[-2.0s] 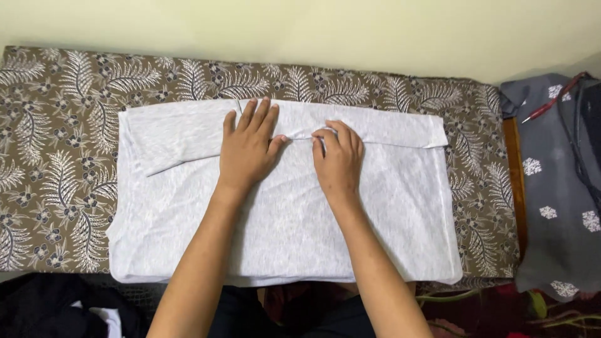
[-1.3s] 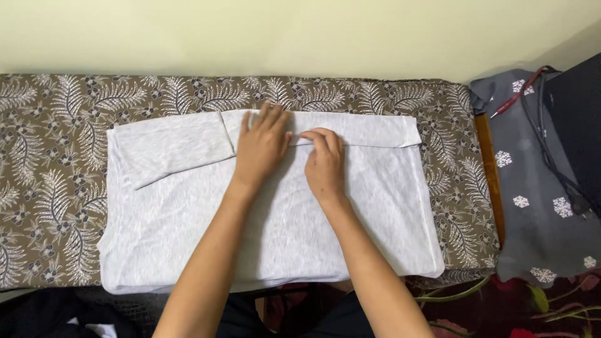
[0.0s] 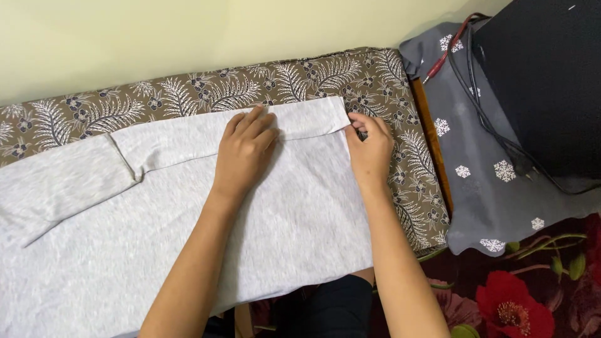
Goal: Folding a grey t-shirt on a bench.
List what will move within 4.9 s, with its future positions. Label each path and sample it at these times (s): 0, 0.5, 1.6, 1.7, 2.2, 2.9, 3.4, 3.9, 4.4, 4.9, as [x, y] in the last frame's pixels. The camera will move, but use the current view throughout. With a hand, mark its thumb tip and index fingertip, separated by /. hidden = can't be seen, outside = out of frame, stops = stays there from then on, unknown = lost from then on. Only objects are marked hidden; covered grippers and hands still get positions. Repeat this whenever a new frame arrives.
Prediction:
light grey t-shirt: [186, 221] [186, 219] [182, 219] [182, 220] [182, 217] [192, 214] [200, 229] stops
left hand: [277, 138]/[276, 132] [275, 137]/[274, 129] [264, 128]/[262, 112] [270, 133]/[267, 123] [272, 132]/[271, 127] [280, 135]/[274, 116] [289, 138]/[280, 101] [286, 146]/[293, 128] [191, 197]/[187, 175] [198, 208]/[183, 176]
right hand: [347, 129]/[350, 117] [347, 133]/[353, 119] [312, 122]/[316, 104] [314, 129]/[320, 110] [341, 130]/[341, 125] [297, 129]/[312, 103] [291, 138]/[320, 95] [299, 132]/[316, 97] [302, 132]/[318, 100] [250, 168]/[245, 141]

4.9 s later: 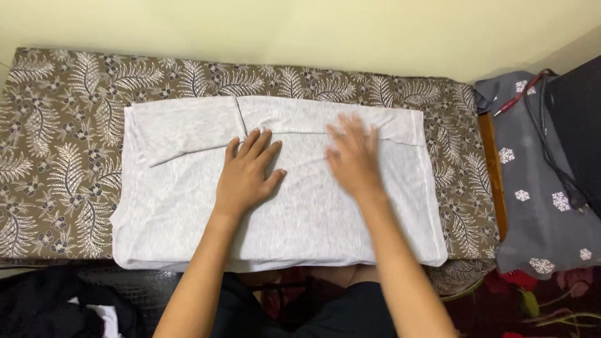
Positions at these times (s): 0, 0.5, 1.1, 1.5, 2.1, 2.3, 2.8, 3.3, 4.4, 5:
light grey t-shirt: [278, 185] [278, 185] [278, 185] [278, 185] [278, 185] [264, 184] [250, 177] [246, 159] [270, 159] [279, 155]
left hand: [281, 170]/[276, 140] [279, 174]/[276, 145] [279, 175]/[278, 149] [273, 175]/[271, 157] [176, 126]/[171, 120] [136, 124]/[111, 103] [122, 110]/[115, 106] [129, 69]/[124, 64] [234, 63]/[238, 59] [288, 70]/[291, 57]
right hand: [326, 151]/[328, 126] [289, 165]/[296, 136] [292, 166]/[299, 137] [289, 167]/[290, 137] [251, 136]/[252, 119] [223, 113]/[225, 88] [214, 98]/[219, 93] [219, 62]/[220, 62] [336, 93]/[339, 92] [392, 86]/[389, 79]

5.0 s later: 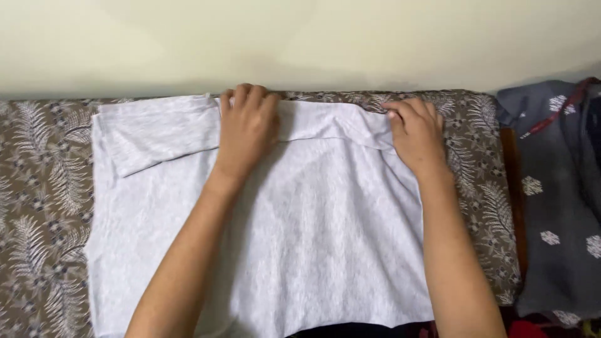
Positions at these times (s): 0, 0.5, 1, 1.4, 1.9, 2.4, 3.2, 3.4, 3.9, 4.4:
light grey t-shirt: [263, 218] [252, 208] [253, 204] [249, 209] stops
left hand: [268, 112]/[270, 98] [301, 101]/[304, 98] [339, 128]/[343, 115] [349, 144]/[351, 126] [349, 145]/[349, 127] [345, 146]/[347, 117] [353, 148]/[357, 117] [354, 142]/[347, 113] stops
right hand: [389, 116]/[385, 108] [410, 102]/[413, 99] [381, 138]/[390, 118] [391, 134]/[388, 120] [392, 144]/[394, 127] [348, 150]/[361, 120] [365, 143]/[388, 114] [376, 138]/[401, 112] [362, 125]/[373, 100] [378, 121]/[386, 96]

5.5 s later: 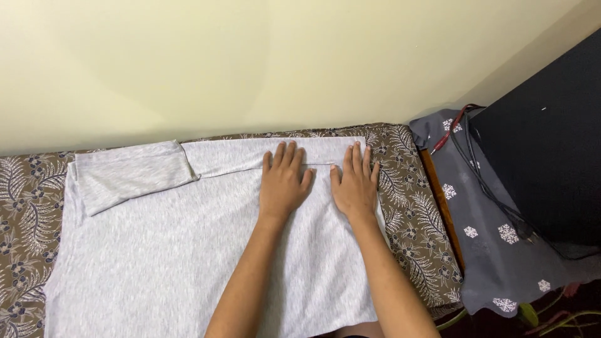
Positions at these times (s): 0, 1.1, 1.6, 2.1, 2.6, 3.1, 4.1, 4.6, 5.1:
light grey t-shirt: [216, 244] [216, 244] [216, 244] [216, 244] [216, 244] [216, 244] [216, 244] [229, 257] [230, 264]
left hand: [311, 171]/[302, 150] [321, 178]/[315, 152] [317, 176]/[316, 150] [320, 183]/[317, 168] [266, 203]/[260, 178] [228, 205]/[216, 181] [153, 314]/[146, 300] outside outside
right hand: [333, 167]/[352, 145] [327, 169]/[344, 143] [330, 169]/[354, 146] [326, 173]/[327, 154] [333, 178]/[331, 165] [243, 197]/[247, 167] outside/[200, 327] outside outside

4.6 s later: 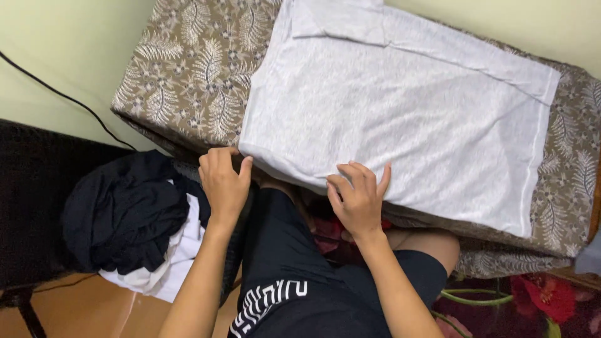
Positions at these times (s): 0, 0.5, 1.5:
light grey t-shirt: [396, 111] [387, 121] [403, 114]
left hand: [251, 160]/[236, 153] [248, 165]/[242, 165] [266, 169]/[263, 155]
right hand: [329, 185]/[331, 180] [336, 184]/[335, 182] [340, 192]/[343, 174]

